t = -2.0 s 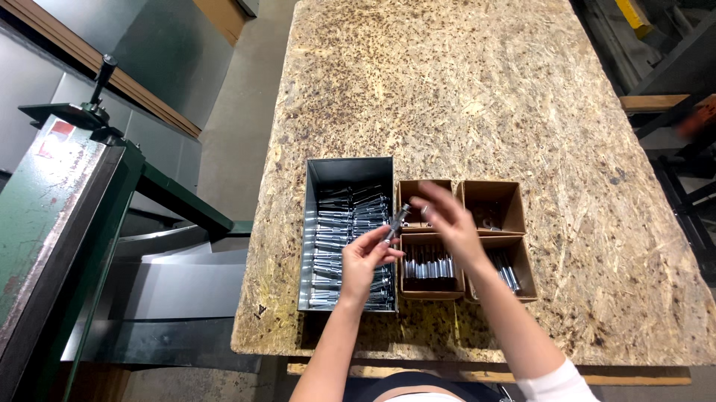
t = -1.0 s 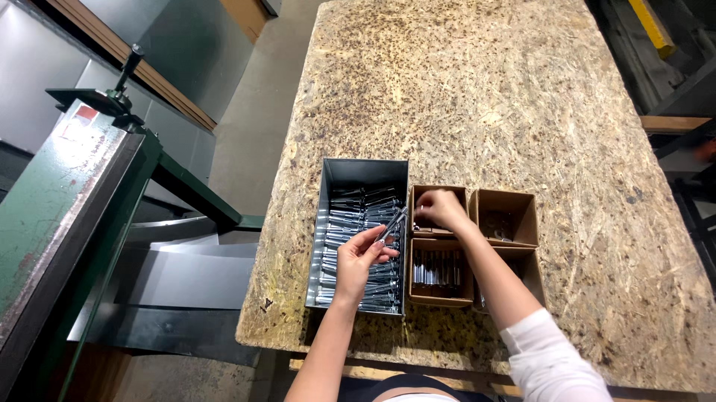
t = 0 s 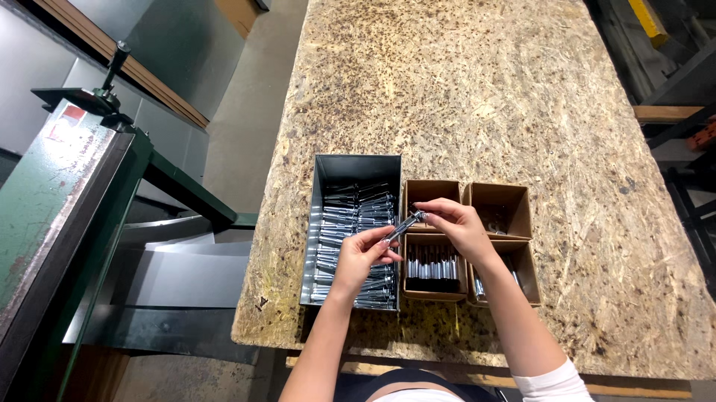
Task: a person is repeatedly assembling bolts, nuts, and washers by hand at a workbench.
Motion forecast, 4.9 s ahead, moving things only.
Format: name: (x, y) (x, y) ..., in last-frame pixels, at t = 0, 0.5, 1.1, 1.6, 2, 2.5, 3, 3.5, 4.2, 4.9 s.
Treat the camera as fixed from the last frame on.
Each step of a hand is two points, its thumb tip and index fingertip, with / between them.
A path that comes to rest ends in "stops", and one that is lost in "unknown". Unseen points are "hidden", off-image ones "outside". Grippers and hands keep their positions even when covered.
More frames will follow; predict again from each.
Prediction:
steel sleeve anchor bolt with washer: (403, 227) (407, 234) (405, 230) (404, 230) (405, 228) (402, 230) (418, 233) stops
small hex nut: (421, 214) (427, 222) (431, 220) (429, 221) (430, 220) (427, 224) (442, 226) stops
left hand: (387, 241)/(392, 226) (388, 241)/(399, 232) (376, 230)/(396, 227) (375, 229)/(395, 227) (377, 227)/(396, 225) (373, 226)/(392, 227) (393, 236)/(407, 231) (389, 234)/(405, 232) (388, 229)/(405, 229) (388, 228)/(405, 230)
right hand: (424, 217)/(417, 204) (432, 226)/(430, 215) (431, 222)/(426, 215) (431, 224)/(428, 217) (431, 224)/(428, 215) (426, 226)/(426, 219) (440, 212)/(441, 240) (442, 228)/(435, 231) (448, 228)/(440, 221) (440, 229)/(435, 229)

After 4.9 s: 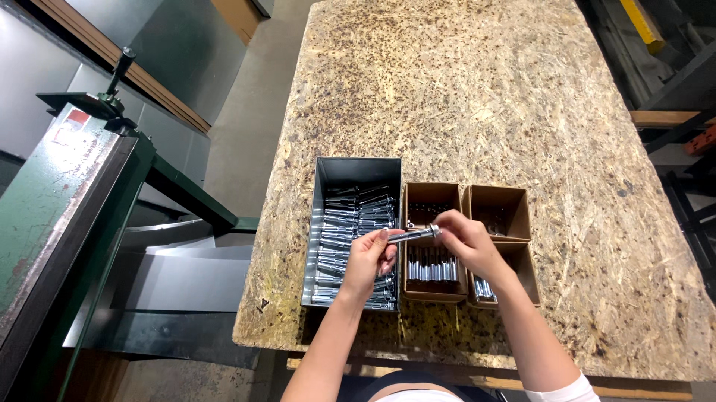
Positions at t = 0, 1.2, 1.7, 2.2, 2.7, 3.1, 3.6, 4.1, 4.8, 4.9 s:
steel sleeve anchor bolt with washer: (412, 234) (402, 238) (371, 212) (341, 199) (343, 200) hidden hidden hidden hidden hidden
threaded steel bolt: hidden hidden hidden hidden hidden hidden hidden (505, 263) (445, 267) (436, 263)
left hand: (386, 231)/(403, 232) (382, 239)/(394, 241) (360, 221)/(367, 213) (344, 208)/(347, 206) (340, 210)/(342, 206) (371, 218)/(369, 218) (421, 265)/(420, 262) (452, 267)/(443, 265) (421, 229)/(424, 221) (430, 235)/(431, 227)
right hand: (437, 231)/(433, 231) (419, 227)/(424, 245) (408, 227)/(406, 237) (465, 230)/(461, 247) (487, 233)/(480, 246) (489, 272)/(494, 273) (494, 275)/(496, 275) (510, 253)/(506, 250) (442, 289)/(437, 261) (438, 290)/(431, 265)

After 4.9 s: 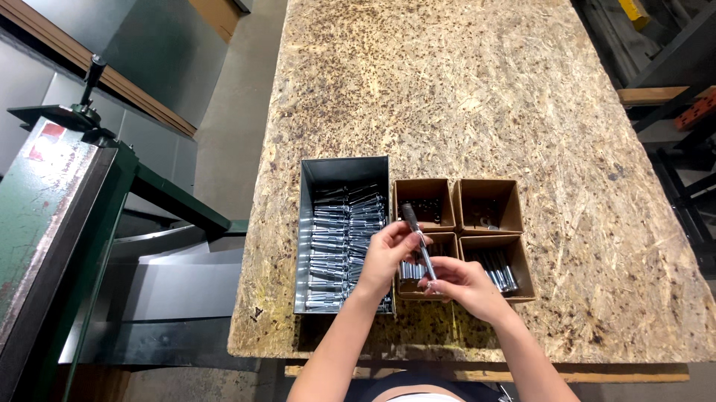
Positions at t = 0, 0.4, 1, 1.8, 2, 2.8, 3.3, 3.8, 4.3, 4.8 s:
threaded steel bolt: (427, 260) (426, 256) (405, 239) (381, 230) (386, 231) (384, 232) (384, 229) (413, 236) (407, 235) (367, 225)
steel anchor sleeve: (412, 220) (411, 224) (405, 233) (382, 227) (386, 228) (386, 230) (385, 227) (414, 235) (408, 234) (367, 225)
flat steel washer: hidden hidden hidden hidden hidden hidden (473, 197) (427, 225) (420, 225) (372, 210)
left hand: (419, 232)/(421, 224) (421, 235)/(424, 225) (402, 249)/(411, 237) (381, 248)/(381, 229) (383, 250)/(382, 228) (382, 252)/(382, 230) (379, 247)/(379, 228) (405, 246)/(411, 229) (399, 244)/(409, 229) (359, 235)/(366, 224)
right hand: (431, 287)/(423, 262) (433, 288)/(432, 243) (456, 234)/(454, 232) (471, 229)/(473, 225) (465, 223)/(470, 216) (472, 219)/(472, 215) (472, 200)/(473, 197) (429, 228)/(420, 213) (425, 234)/(416, 213) (413, 202)/(412, 198)

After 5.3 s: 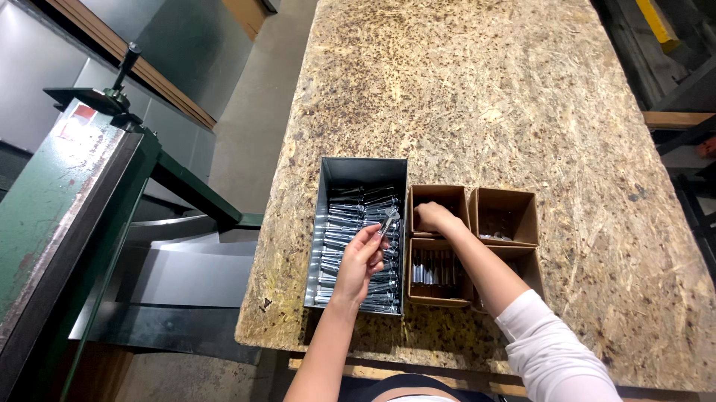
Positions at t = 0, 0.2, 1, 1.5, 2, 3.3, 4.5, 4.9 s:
threaded steel bolt: (386, 227) (391, 225) (415, 232) (417, 233) (422, 234) (426, 224) (449, 237) (440, 242)
steel anchor sleeve: (386, 227) (391, 225) (415, 232) (417, 233) (422, 234) (427, 224) (449, 237) (436, 238)
flat steel washer: (393, 214) (398, 213) (428, 225) (430, 230) (435, 228) (441, 219) hidden hidden
small hex nut: hidden hidden (431, 222) (434, 229) (439, 227) (446, 217) hidden hidden
left hand: (379, 236)/(384, 228) (386, 236)/(390, 227) (401, 240)/(413, 230) (410, 238)/(415, 236) (413, 235)/(417, 236) (417, 225)/(419, 227) (442, 239)/(445, 240) (433, 251)/(437, 243)
right hand: (416, 229)/(416, 222) (414, 228)/(416, 222) (430, 228)/(427, 213) (433, 233)/(431, 223) (439, 228)/(436, 221) (445, 206)/(448, 223) (462, 222)/(472, 250) (444, 235)/(454, 253)

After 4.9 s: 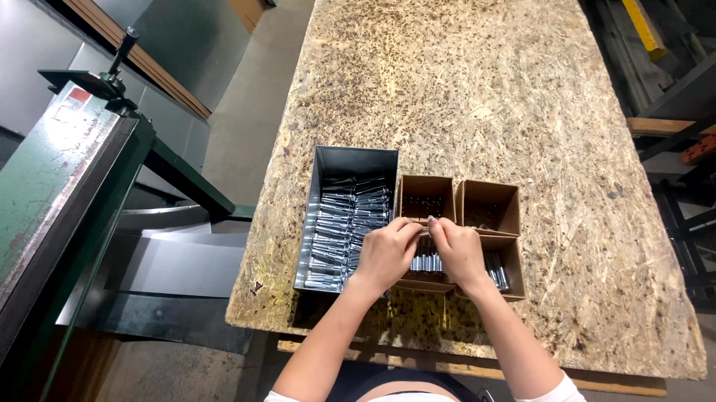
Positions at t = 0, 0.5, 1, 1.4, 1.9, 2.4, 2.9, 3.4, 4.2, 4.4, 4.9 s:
threaded steel bolt: (425, 229) (413, 234) (395, 229) (338, 200) (338, 197) (336, 199) hidden hidden hidden hidden hidden
steel anchor sleeve: (421, 225) (407, 227) (394, 229) hidden hidden hidden hidden hidden hidden hidden hidden
steel anchor sleeve: hidden hidden hidden hidden hidden hidden hidden hidden (390, 255) (384, 246) (365, 249)
left hand: (418, 237)/(422, 230) (409, 242)/(415, 228) (387, 233)/(393, 224) (333, 209)/(340, 206) (346, 207)/(349, 204) (340, 208)/(340, 203) (363, 244)/(363, 245) (358, 267)/(359, 266) (389, 255)/(395, 247) (380, 241)/(386, 239) (369, 239)/(372, 237)
right hand: (429, 222)/(438, 240) (415, 225)/(423, 242) (405, 221)/(406, 242) (430, 216)/(426, 231) (429, 215)/(426, 232) (430, 218)/(429, 235) (409, 252)/(412, 251) (407, 250)/(418, 259) (397, 262)/(388, 255) (423, 262)/(413, 253) (473, 271)/(488, 270)

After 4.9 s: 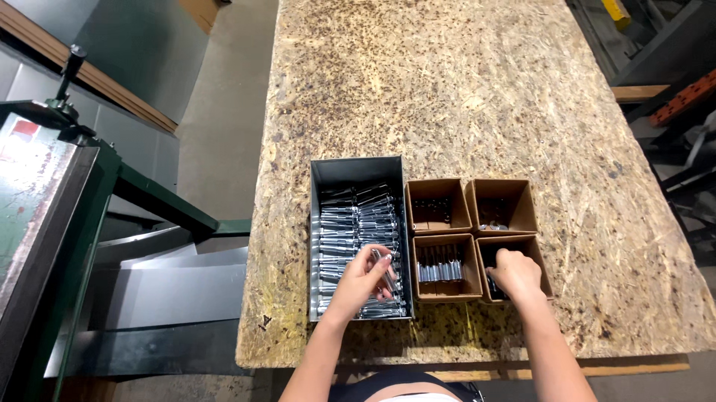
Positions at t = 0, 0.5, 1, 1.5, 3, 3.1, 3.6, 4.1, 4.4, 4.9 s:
steel anchor sleeve: (384, 269) (377, 252) (372, 229) (372, 216) (375, 235) (366, 236) (365, 235) (397, 248) (400, 250) (400, 243)
threaded steel bolt: hidden (498, 260) (503, 240) (406, 249) (376, 239) (367, 239) (364, 239) (396, 249) (399, 252) (399, 244)
left hand: (387, 258)/(389, 254) (388, 267)/(387, 240) (380, 242)/(381, 223) (381, 226)/(380, 212) (384, 252)/(388, 243) (375, 251)/(379, 240) (367, 249)/(369, 233) (391, 262)/(392, 250) (395, 263)/(396, 251) (391, 255)/(396, 242)
right hand: (489, 269)/(503, 266) (497, 265)/(505, 268) (504, 256)/(501, 242) (418, 273)/(409, 250) (480, 202)/(482, 198) (486, 215)/(482, 207) (473, 227)/(475, 223) (461, 218)/(469, 218) (477, 210)/(482, 212) (478, 202)/(476, 197)

